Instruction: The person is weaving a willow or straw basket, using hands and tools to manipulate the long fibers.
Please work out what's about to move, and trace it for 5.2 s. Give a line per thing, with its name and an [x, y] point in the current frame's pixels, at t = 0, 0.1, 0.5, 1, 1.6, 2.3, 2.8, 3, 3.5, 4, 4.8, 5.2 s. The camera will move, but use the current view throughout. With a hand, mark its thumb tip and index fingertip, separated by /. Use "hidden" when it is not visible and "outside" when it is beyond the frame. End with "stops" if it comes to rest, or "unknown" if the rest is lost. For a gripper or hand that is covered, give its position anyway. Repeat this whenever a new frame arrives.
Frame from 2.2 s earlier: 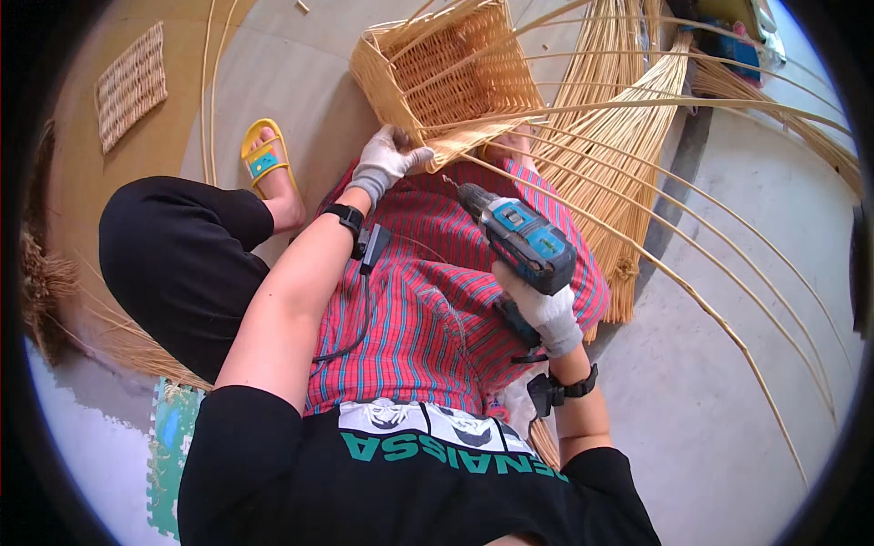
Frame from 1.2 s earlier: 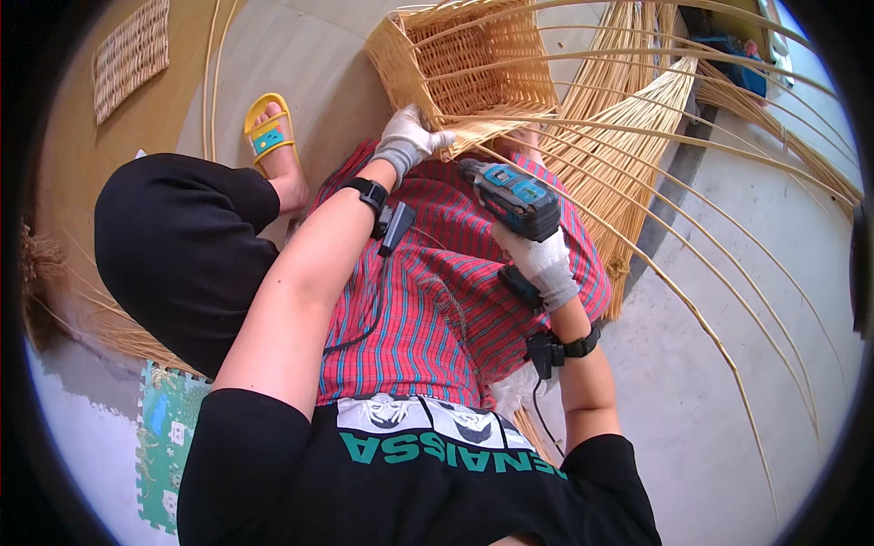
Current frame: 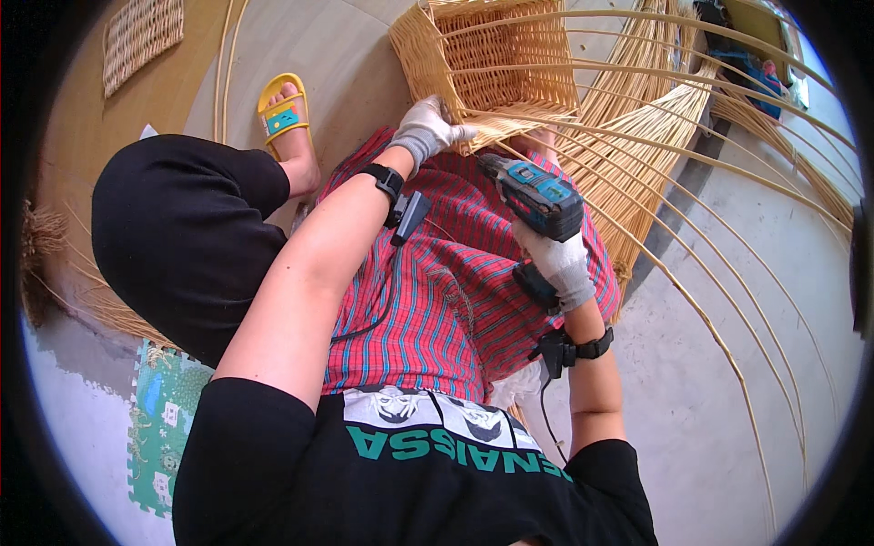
woven willow basket: [486, 68] [486, 69] [487, 68] [489, 69] [479, 68] [491, 59] [495, 69] [496, 67] [501, 69] stops
blue and black cordless drill: [537, 198] [537, 196] [533, 191] [529, 190] [606, 233] [554, 239] [520, 214] [514, 197] [512, 185] [514, 181] stops
left hand: [477, 134]/[453, 113] [475, 135]/[451, 113] [481, 134]/[457, 112] [477, 136]/[454, 112] [464, 133]/[450, 125] [405, 87]/[403, 90] [446, 110]/[424, 107] [448, 115]/[425, 106] [453, 113]/[430, 99] stops
right hand: [514, 226]/[521, 197] [515, 225]/[521, 195] [515, 218]/[518, 186] [511, 214]/[515, 184] [562, 263]/[570, 230] [524, 262]/[535, 239] [498, 241]/[506, 218] [492, 226]/[497, 205] [490, 214]/[501, 184] [493, 214]/[503, 182] [496, 215]/[504, 183] [499, 209]/[502, 170]

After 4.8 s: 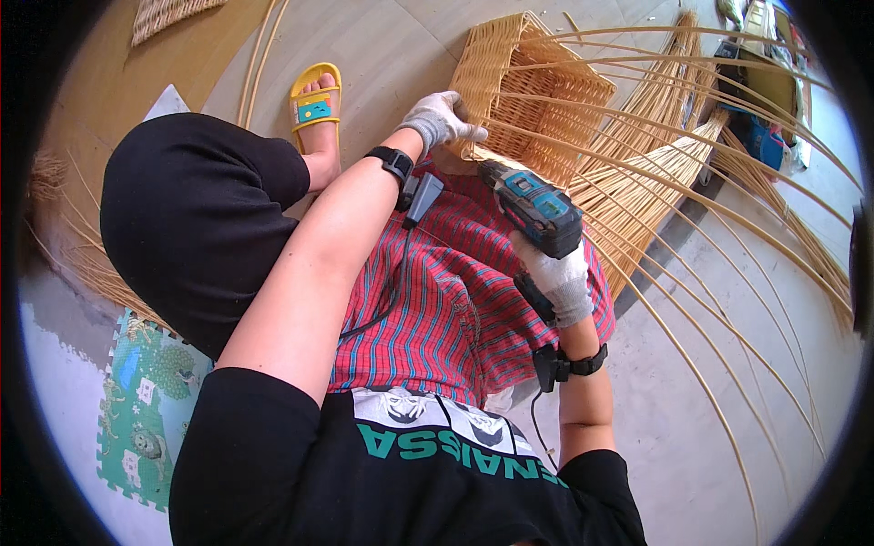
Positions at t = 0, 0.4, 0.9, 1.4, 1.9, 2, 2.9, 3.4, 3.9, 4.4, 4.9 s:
woven willow basket: [531, 98] [532, 97] [532, 100] [531, 99] [528, 94] [524, 94] [501, 93] [501, 93] [501, 93] [501, 93] [494, 83]
blue and black cordless drill: [535, 209] [538, 199] [543, 182] [546, 188] [608, 249] [697, 357] [596, 405] [465, 350] [434, 362] [498, 418] hidden
left hand: [483, 138]/[462, 120] [481, 138]/[461, 119] [482, 141]/[462, 121] [481, 140]/[462, 121] [479, 132]/[463, 100] [470, 129]/[456, 97] [544, 356]/[543, 334] [512, 349]/[514, 337] [511, 359]/[511, 349] [506, 330]/[513, 311] [468, 220]/[468, 211]
right hand: [512, 236]/[522, 208] [515, 231]/[522, 195] [512, 230]/[522, 193] [511, 219]/[515, 182] [533, 227]/[535, 190] [563, 271]/[573, 232] [541, 367]/[544, 336] [456, 332]/[447, 330] [434, 357]/[432, 351] [536, 338]/[545, 338] [536, 141]/[537, 134]

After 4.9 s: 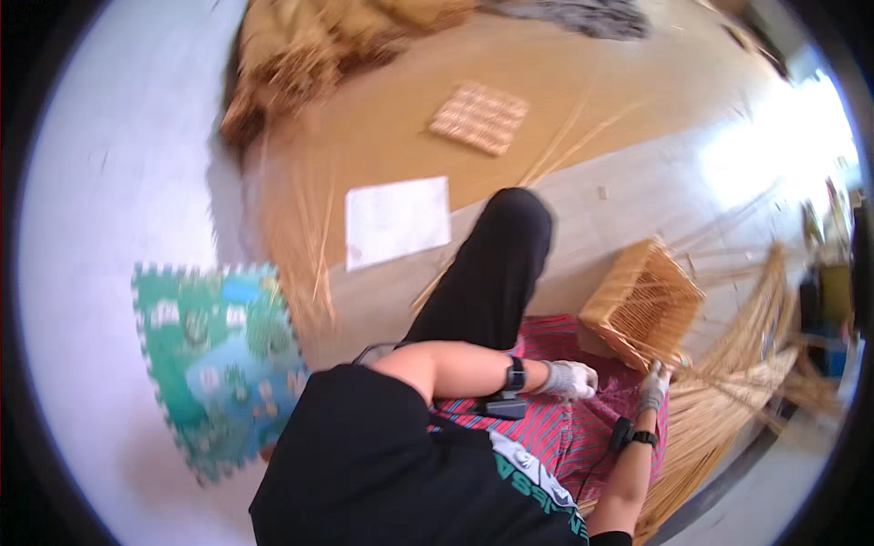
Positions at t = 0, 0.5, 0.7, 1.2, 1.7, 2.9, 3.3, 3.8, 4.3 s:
woven willow basket: [643, 304] [609, 331] [616, 314] [595, 297] [599, 303] [609, 296] [617, 319] [629, 344] [641, 306]
left hand: [592, 391]/[591, 389] [616, 369]/[638, 339] [624, 373]/[648, 336] [625, 362]/[656, 325] [588, 305]/[603, 281] [598, 301]/[618, 262] [575, 248]/[575, 211] [611, 312]/[635, 315] [632, 414]/[673, 406]
right hand: [656, 360]/[659, 356] [685, 338]/[675, 337] [700, 320]/[690, 321] [693, 302]/[695, 291] [637, 367]/[643, 359] [613, 298]/[656, 297] [640, 368]/[671, 377] [598, 376]/[624, 394] [618, 381]/[609, 372]

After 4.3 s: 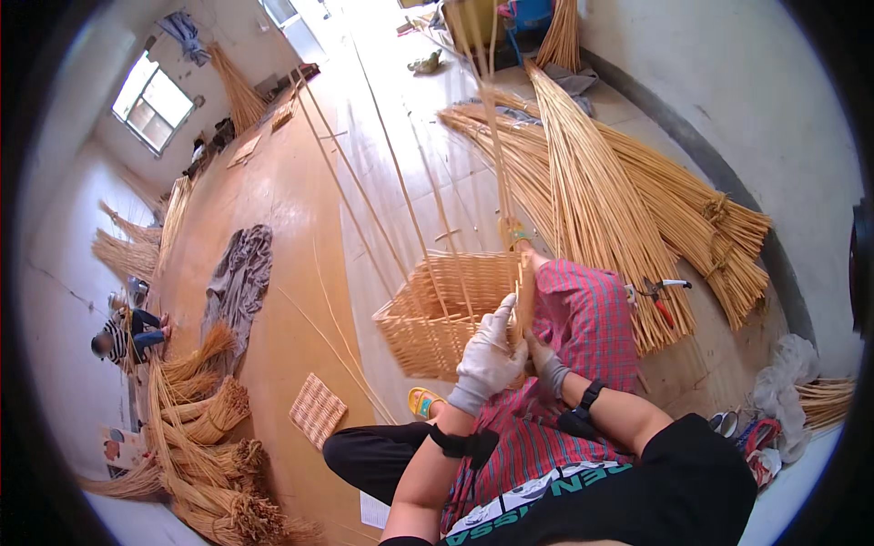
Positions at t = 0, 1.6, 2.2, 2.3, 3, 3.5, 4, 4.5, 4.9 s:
woven willow basket: [453, 314] [430, 346] stops
left hand: [513, 346]/[507, 303] [510, 339]/[483, 292] [559, 353]/[554, 349] [530, 346]/[537, 343] [555, 375]/[575, 371] [554, 376]/[577, 374] [551, 377]/[573, 373] stops
right hand: [521, 330]/[521, 333] [572, 309]/[568, 300] [553, 325]/[550, 316] [559, 324]/[560, 318] [581, 300]/[587, 288] [575, 305]/[575, 297] [612, 322]/[613, 324] [615, 318]/[616, 317] [588, 343]/[590, 325]

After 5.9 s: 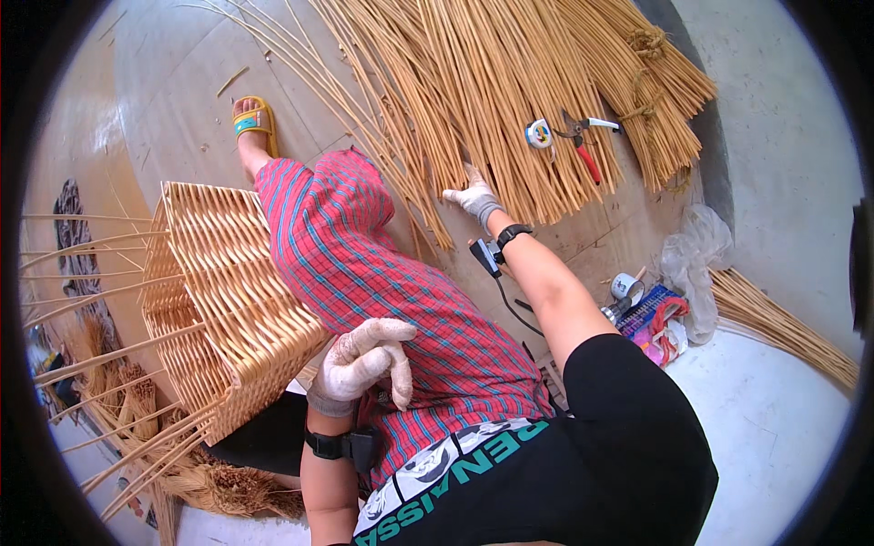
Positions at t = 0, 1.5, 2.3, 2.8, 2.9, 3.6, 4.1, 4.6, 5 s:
red and white pruning shears: [582, 138] [582, 138] [582, 138] [582, 138] [582, 138] [582, 138] [590, 135] [600, 158] [578, 265]
small bunch of willow rods: hidden [444, 174] [434, 132] [420, 127] [417, 156] [492, 389] [360, 338] [359, 348] [363, 312]
left hand: [379, 355]/[410, 329] [375, 349]/[405, 319] [369, 347]/[398, 314] [393, 345]/[401, 299] [418, 347]/[405, 291] [241, 472]/[240, 461] [285, 389]/[282, 368] [285, 387]/[288, 358] [270, 376]/[274, 347]
right hand: [444, 192]/[466, 163] [474, 253]/[464, 233] [465, 199]/[454, 201] [489, 232]/[480, 249] [494, 289]/[485, 309] [439, 499]/[407, 499] [550, 150]/[570, 100] [573, 171]/[588, 112] [572, 246]/[553, 212]

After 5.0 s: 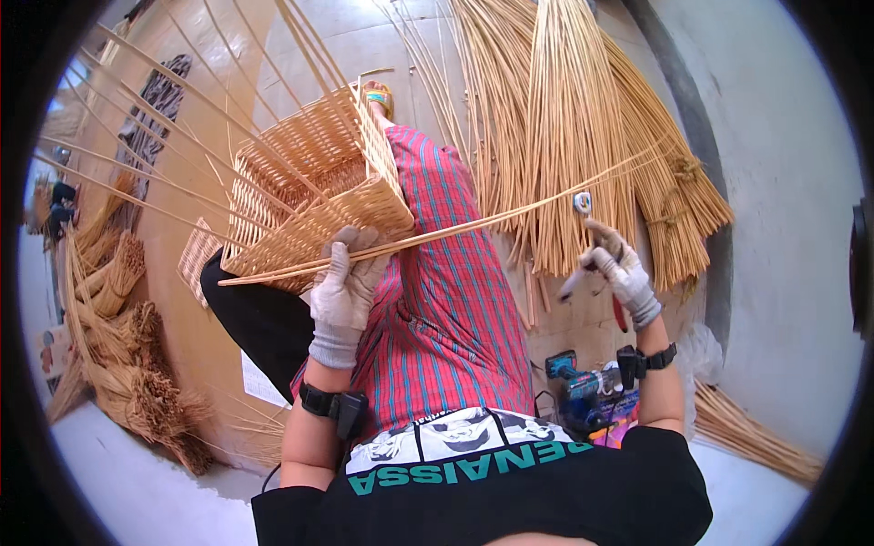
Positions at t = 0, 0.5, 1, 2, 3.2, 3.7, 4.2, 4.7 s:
woven willow basket: [317, 194] [317, 194] [317, 194] [317, 194] [332, 185] [338, 174] [327, 162] [320, 171]
red and white pruning shears: [598, 276] [476, 328] [438, 300] [575, 260] [578, 257] [578, 257] [578, 257] hidden
small bunch of willow rods: [444, 233] [402, 238] [378, 294] [544, 240] [679, 349] [675, 429] [741, 299] [514, 213]
left hand: [334, 247]/[352, 230] [268, 268]/[280, 249] [223, 315]/[237, 297] [502, 262]/[503, 253] [324, 212]/[322, 167] [324, 201]/[322, 172] [334, 208]/[339, 201] [373, 233]/[373, 233]
right hand: [598, 256]/[589, 233] [468, 355]/[457, 335] [433, 328]/[440, 319] [541, 255]/[543, 247] [630, 325]/[627, 337] [641, 384]/[640, 397] [752, 305]/[753, 298] [463, 205]/[455, 198]

